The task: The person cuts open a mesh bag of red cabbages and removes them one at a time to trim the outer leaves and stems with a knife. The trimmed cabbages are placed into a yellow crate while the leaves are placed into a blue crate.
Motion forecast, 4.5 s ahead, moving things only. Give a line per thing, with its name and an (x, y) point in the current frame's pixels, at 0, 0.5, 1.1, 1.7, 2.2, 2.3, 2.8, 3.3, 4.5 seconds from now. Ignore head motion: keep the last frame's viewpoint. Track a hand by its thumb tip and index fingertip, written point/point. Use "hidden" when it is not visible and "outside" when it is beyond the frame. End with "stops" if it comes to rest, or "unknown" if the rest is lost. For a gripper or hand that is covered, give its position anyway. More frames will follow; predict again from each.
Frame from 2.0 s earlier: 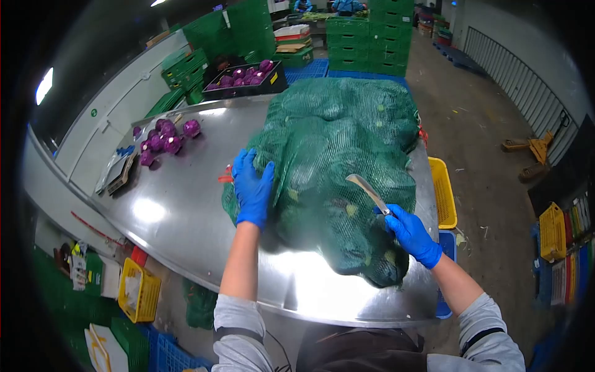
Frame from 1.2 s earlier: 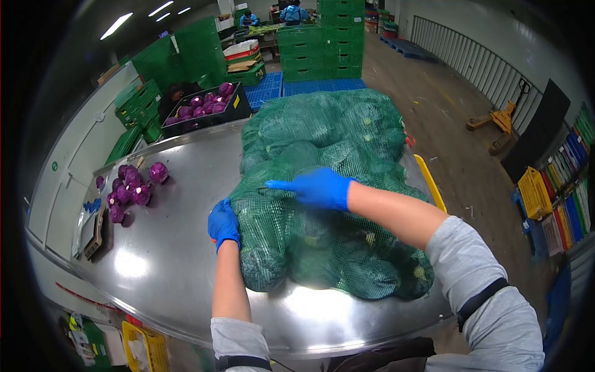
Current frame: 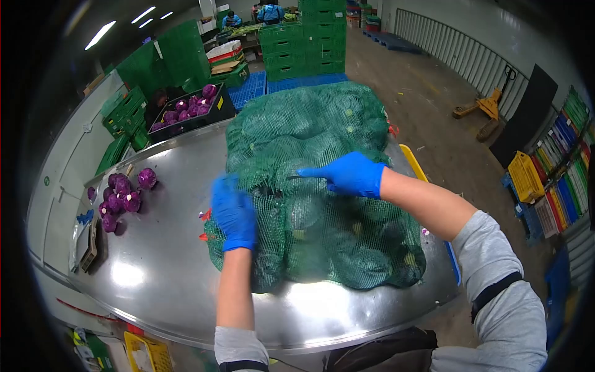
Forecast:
curved knife: (299, 176) (281, 189) (380, 214) (386, 229) (430, 238) (412, 239) hidden hidden (448, 251)
green mesh bag of red cabbages: (314, 219) (324, 209) (328, 217) (333, 218) (342, 221) (344, 222) (366, 224) (345, 225) (364, 224)
red cabbage: hidden hidden (406, 268) (406, 268) (406, 268) (406, 268) (406, 268) (406, 261) (431, 284)
left hand: (242, 191)/(234, 176) (289, 211)/(286, 215) (327, 275)/(314, 275) (357, 278)/(341, 254) (377, 314)/(374, 307) (397, 303)/(393, 296) (431, 305)/(419, 300) (409, 288)/(412, 280) (441, 290)/(422, 270)
right hand: (334, 185)/(305, 176) (315, 195)/(283, 188) (415, 222)/(382, 211) (421, 238)/(395, 228) (456, 250)/(434, 239) (443, 248)/(419, 239) (468, 247)/(452, 243) (437, 259)/(441, 234) (453, 267)/(445, 260)

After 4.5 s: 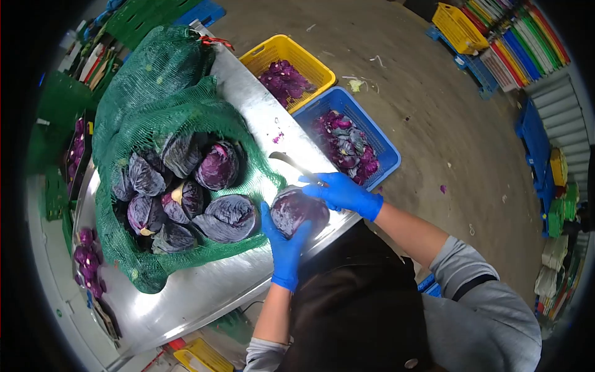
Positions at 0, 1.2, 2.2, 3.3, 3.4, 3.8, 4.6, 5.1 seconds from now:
curved knife: (296, 166) (321, 183) (343, 166) (323, 173) (311, 175) (345, 120) (334, 132) (323, 138)
red cabbage: (299, 212) (292, 188) (318, 183) (316, 190) (315, 189) (314, 198) (314, 189) (320, 167)
left hand: (306, 224)/(268, 205) (303, 184)/(262, 173) (337, 196)/(292, 171) (337, 200)/(292, 174) (334, 195)/(290, 172) (330, 220)/(287, 180) (335, 204)/(288, 178) (346, 182)/(295, 155)
right hand: (306, 191)/(302, 177) (328, 191)/(328, 188) (345, 181)/(337, 152) (330, 185)/(323, 165) (325, 182)/(317, 163) (345, 137)/(346, 141) (340, 148)/(343, 145) (338, 162)/(343, 125)

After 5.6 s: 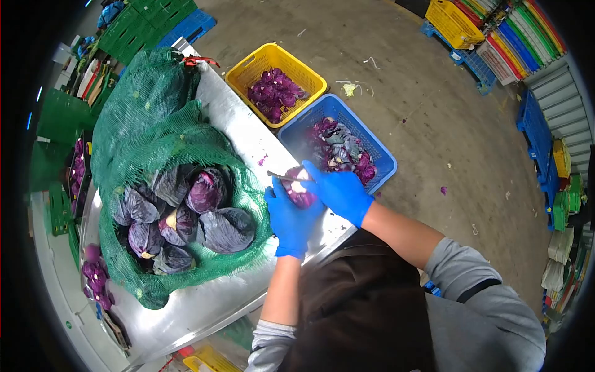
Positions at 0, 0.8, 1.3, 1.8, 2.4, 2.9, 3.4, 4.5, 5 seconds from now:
curved knife: (290, 179) (315, 173) (291, 178) (314, 143) (329, 160) (308, 176) (284, 196) (306, 177) (290, 180)
red cabbage: (299, 189) (303, 195) (299, 188) (304, 206) (286, 205) (292, 201) (296, 215) (294, 224) (254, 231)
left hand: (323, 201)/(276, 179) (324, 210)/(272, 189) (322, 198)/(286, 175) (323, 221)/(276, 200) (297, 219)/(260, 199) (313, 202)/(258, 192) (316, 231)/(264, 210) (303, 230)/(261, 215) (239, 244)/(241, 221)
right hand: (308, 189)/(303, 161) (311, 193)/(319, 173) (313, 186)/(308, 162) (313, 158)/(320, 155) (328, 179)/(327, 168) (280, 189)/(287, 172) (289, 205)/(279, 180) (304, 185)/(310, 190) (280, 203)/(276, 186)

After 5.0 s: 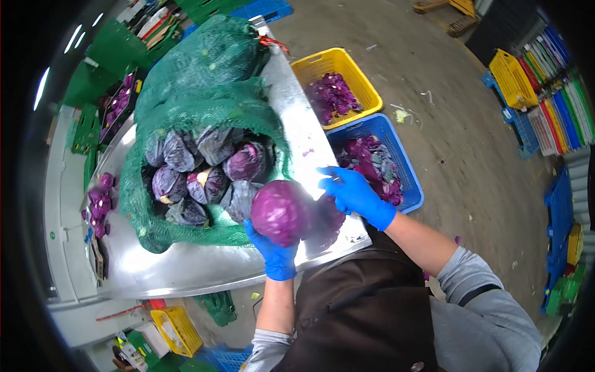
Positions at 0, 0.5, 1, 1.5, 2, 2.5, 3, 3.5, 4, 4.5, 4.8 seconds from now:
curved knife: (333, 177) (327, 152) (333, 185) (343, 194) (321, 185) (337, 169) (307, 196) (318, 201) (328, 205) (336, 209) (331, 201)
red cabbage: (282, 212) (269, 240) (308, 222) (320, 209) (324, 194) (316, 206) (319, 203) (322, 211) (323, 219) (309, 219) (304, 219)
left hand: (264, 219)/(272, 199) (225, 250)/(242, 226) (283, 226)/(289, 202) (333, 221)/(297, 189) (342, 199)/(313, 180) (335, 224)/(298, 191) (336, 207)/(310, 187) (333, 226)/(294, 192) (335, 241)/(296, 204) (311, 217)/(294, 202) (301, 220)/(288, 202)
right hand: (317, 193)/(317, 178) (326, 174)/(326, 162) (329, 211)/(326, 195) (327, 208)/(329, 186) (336, 198)/(340, 170) (334, 170)/(341, 176) (321, 208)/(318, 173) (313, 184)/(306, 166) (327, 177)/(330, 158) (334, 215)/(331, 207) (339, 205)/(328, 194)

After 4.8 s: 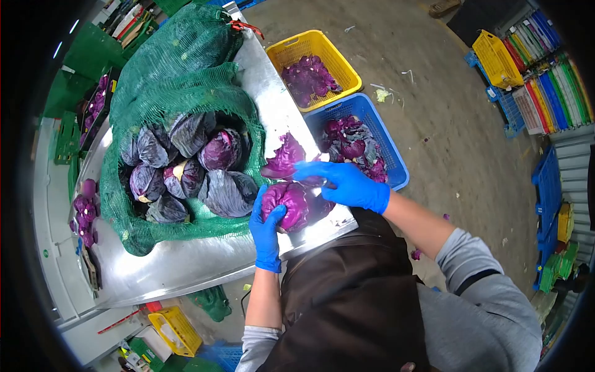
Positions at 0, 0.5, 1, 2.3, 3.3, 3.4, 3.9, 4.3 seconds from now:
curved knife: (311, 184) (322, 161) (272, 195) (307, 179) (227, 140) (216, 142) (233, 154) (304, 158)
green mesh bag of red cabbages: (183, 160) (183, 160) (183, 160) (183, 160) (175, 158) (173, 159) stops
red cabbage: (285, 206) (266, 206) (271, 207) (189, 275) (108, 293) stops
red cabbage: (229, 193) (229, 193) (229, 193) (229, 193) (216, 199) (205, 204) (188, 205) (193, 205)
purple cabbage leaf: (284, 158) (299, 173) (292, 169) (294, 178) (302, 170) (302, 170) (302, 170) (315, 137)
left hand: (281, 207)/(266, 189) (252, 207)/(243, 195) (242, 209)/(252, 196) (168, 290)/(164, 275) (134, 231)/(136, 234) (128, 230)/(132, 233) (125, 236)/(119, 244) (191, 204)/(190, 201)
right hand: (320, 188)/(307, 178) (325, 167)/(312, 159) (310, 204)/(297, 189) (291, 167)/(288, 166) (208, 168)/(220, 138) (199, 169)/(210, 142) (227, 180)/(234, 157) (298, 174)/(297, 168)

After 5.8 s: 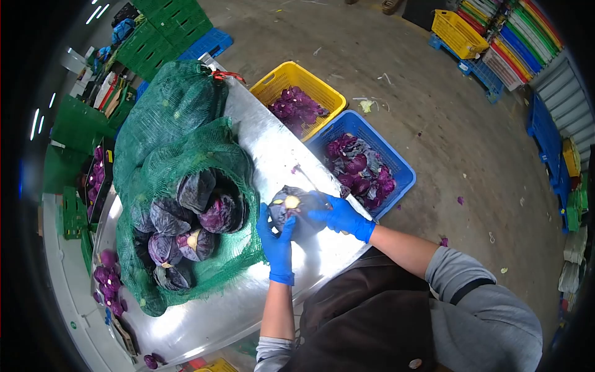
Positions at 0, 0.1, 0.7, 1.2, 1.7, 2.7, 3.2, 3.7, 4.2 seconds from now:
curved knife: (327, 203) (324, 188) (337, 206) (337, 210) (337, 203) (317, 207) (305, 209) (287, 194) hidden
red cabbage: (296, 210) (299, 213) (310, 209) (313, 208) (315, 206) (304, 218) (307, 211) (306, 212) (320, 229)
left hand: (292, 221)/(263, 205) (299, 225)/(268, 207) (323, 209)/(287, 187) (330, 216)/(288, 190) (331, 211)/(290, 189) (281, 221)/(264, 214) (331, 211)/(297, 195) (320, 212)/(293, 201) (332, 243)/(293, 218)
right hand: (315, 212)/(313, 202) (319, 210)/(317, 208) (336, 214)/(339, 209) (340, 218)/(341, 213) (336, 215)/(337, 207) (309, 215)/(305, 192) (323, 214)/(317, 188) (312, 198)/(304, 193) (318, 190)/(323, 183)

